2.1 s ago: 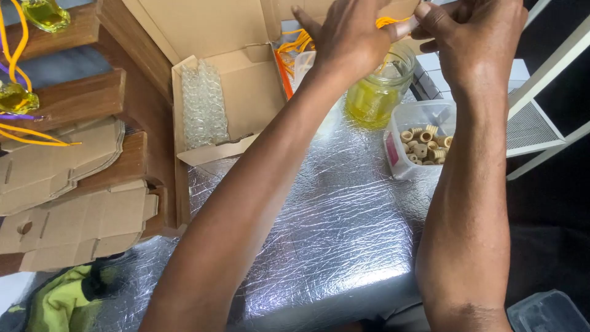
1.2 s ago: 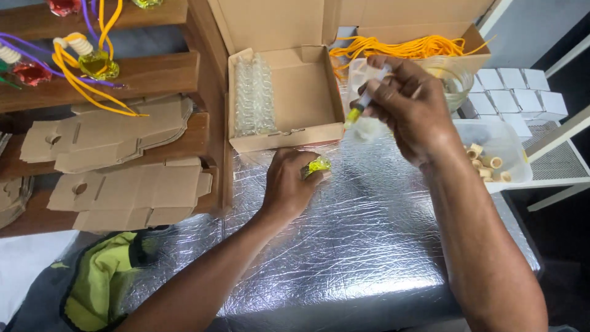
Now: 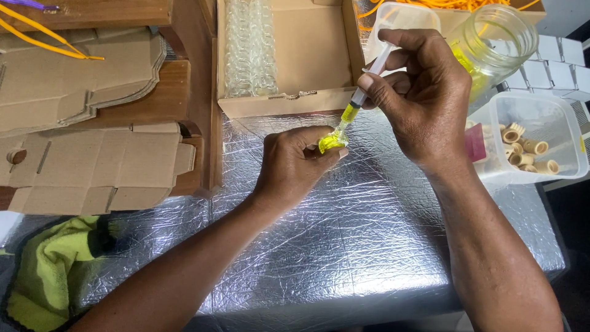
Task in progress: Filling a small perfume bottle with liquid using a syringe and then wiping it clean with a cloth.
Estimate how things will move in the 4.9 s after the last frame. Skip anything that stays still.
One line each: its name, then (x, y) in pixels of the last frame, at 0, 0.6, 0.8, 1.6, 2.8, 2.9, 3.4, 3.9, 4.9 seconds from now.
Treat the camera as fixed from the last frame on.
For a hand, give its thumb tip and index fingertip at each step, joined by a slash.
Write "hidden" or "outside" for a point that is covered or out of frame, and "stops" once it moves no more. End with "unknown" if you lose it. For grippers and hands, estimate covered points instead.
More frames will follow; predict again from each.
clear plastic syringe: (367, 85) (364, 86) (363, 86) (359, 92) (359, 94) (359, 94) (359, 95) (359, 97) (352, 106)
right hand: (361, 76)/(383, 41) (358, 78)/(381, 45) (360, 76)/(385, 42) (353, 84)/(370, 46) (354, 86)/(370, 51) (353, 86)/(371, 52) (355, 85)/(370, 54) (354, 85)/(369, 58) (354, 81)/(360, 69)

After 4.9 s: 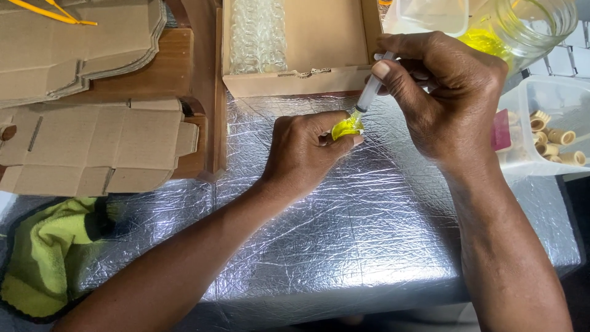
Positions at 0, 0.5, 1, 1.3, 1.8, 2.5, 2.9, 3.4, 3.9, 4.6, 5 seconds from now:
clear plastic syringe: (372, 87) (379, 79) outside outside hidden hidden hidden hidden hidden hidden hidden
left hand: (360, 139)/(355, 116) (361, 134)/(352, 109) (361, 137)/(352, 109) (356, 141)/(353, 118) (341, 142)/(347, 121) (354, 148)/(352, 120) (340, 141)/(342, 118) (342, 139)/(345, 119) (357, 133)/(344, 112) stops
right hand: (377, 58)/(384, 45) (389, 53)/(403, 37) outside outside outside (571, 117)/(553, 98) (496, 80)/(484, 65) (405, 68)/(405, 62) (403, 68)/(400, 64) (406, 64)/(393, 67) (398, 65)/(391, 64)

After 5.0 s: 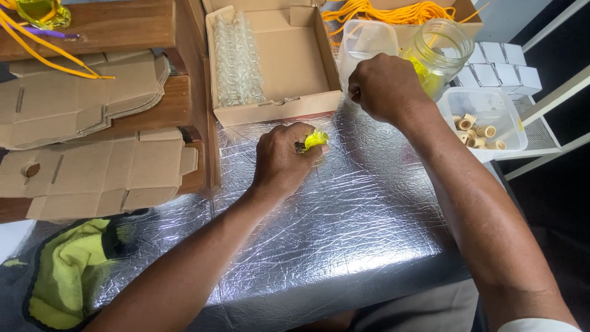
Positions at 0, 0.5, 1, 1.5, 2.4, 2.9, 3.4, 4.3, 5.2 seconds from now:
left hand: (328, 147)/(316, 133) (323, 149)/(320, 135) (320, 145)/(326, 132) (321, 146)/(323, 130) (319, 138)/(318, 139) (319, 139)/(323, 139) (325, 140)/(314, 103) (319, 150)/(308, 109) (319, 152)/(316, 109)
right hand: (355, 90)/(351, 90) (336, 98)/(330, 91) (320, 122)/(320, 116) (322, 126)/(320, 119) (316, 158)/(321, 124) (317, 169)/(328, 135) (322, 144)/(320, 109) (331, 140)/(320, 105) (340, 132)/(324, 122)

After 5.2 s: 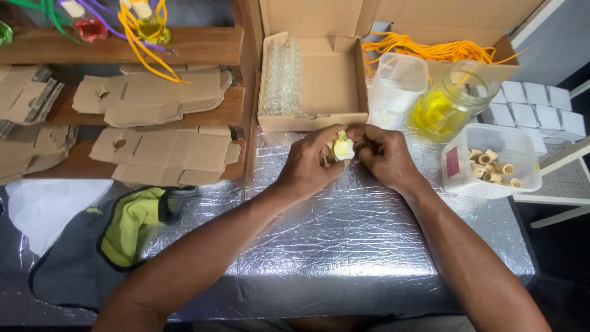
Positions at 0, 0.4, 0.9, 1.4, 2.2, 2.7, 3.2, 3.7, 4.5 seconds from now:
small glass perfume bottle: (343, 148) (346, 148) (357, 144) (356, 158) (376, 228) (346, 166) (338, 144) (359, 185) (353, 184)
left hand: (339, 161)/(342, 124) (343, 162)/(350, 126) (349, 153)/(362, 120) (350, 168)/(363, 136) (368, 233)/(391, 210) (342, 180)/(356, 149) (334, 157)/(341, 129) (355, 194)/(370, 171) (351, 195)/(363, 171)
right hand: (362, 147)/(348, 136) (359, 138)/(342, 139) (353, 143)/(347, 146) (352, 146)/(349, 145) (347, 147)/(342, 144) (346, 147)/(346, 151) (345, 151)/(346, 151) (343, 151)/(338, 149) (343, 151)/(337, 144)

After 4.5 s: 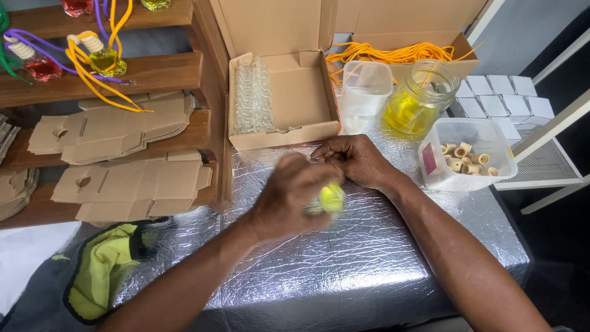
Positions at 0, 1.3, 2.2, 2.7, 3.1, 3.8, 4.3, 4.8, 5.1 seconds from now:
small glass perfume bottle: (332, 197) (335, 225) (312, 192) (324, 197) (306, 180) (328, 210) (319, 191) (319, 175) (320, 170)
left hand: (332, 209)/(340, 182) (334, 237)/(344, 218) (317, 197)/(320, 188) (331, 205)/(333, 191) (311, 187)/(313, 174) (330, 217)/(333, 204) (320, 201)/(324, 189) (319, 187)/(323, 164) (315, 182)/(323, 158)
right hand: (320, 165)/(313, 158) (328, 150)/(326, 145) (329, 154)/(324, 147) (328, 152)/(324, 146) (328, 150)/(323, 146) (328, 152)/(324, 146) (327, 152)/(323, 148) (323, 155)/(309, 148) (324, 158)/(311, 146)

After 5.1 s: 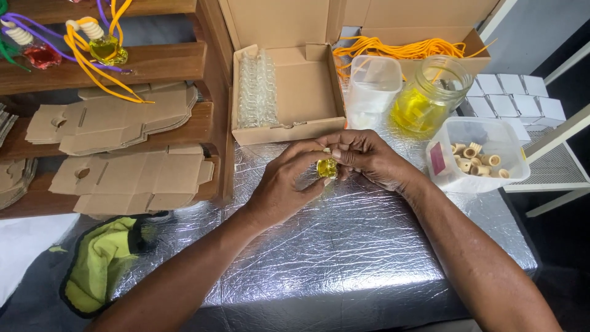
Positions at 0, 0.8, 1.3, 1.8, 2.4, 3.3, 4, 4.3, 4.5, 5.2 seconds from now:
small glass perfume bottle: (326, 167) (324, 174) (336, 215) (334, 173) (351, 147) (361, 126) (341, 144) (337, 149) (326, 159) hidden
green and grey cloth: (78, 271) (78, 271) (78, 271) (78, 271) (93, 284) (314, 213) (318, 203) (321, 204) (318, 210) (310, 212)
left hand: (322, 180)/(330, 155) (324, 188)/(325, 160) (331, 230)/(341, 198) (320, 200)/(331, 134) (80, 301)/(71, 289) (308, 185)/(326, 166) (308, 142)/(303, 169) (322, 166)/(325, 142) (323, 171)/(331, 155) (307, 151)/(308, 166)
right hand: (332, 155)/(318, 142) (338, 146)/(336, 146) (339, 148)/(335, 152) (329, 166)/(325, 159) (350, 132)/(340, 137) (357, 125)/(364, 100) (341, 145)/(339, 127) (332, 153)/(331, 133) (328, 160)/(326, 146) (319, 159)/(322, 164)

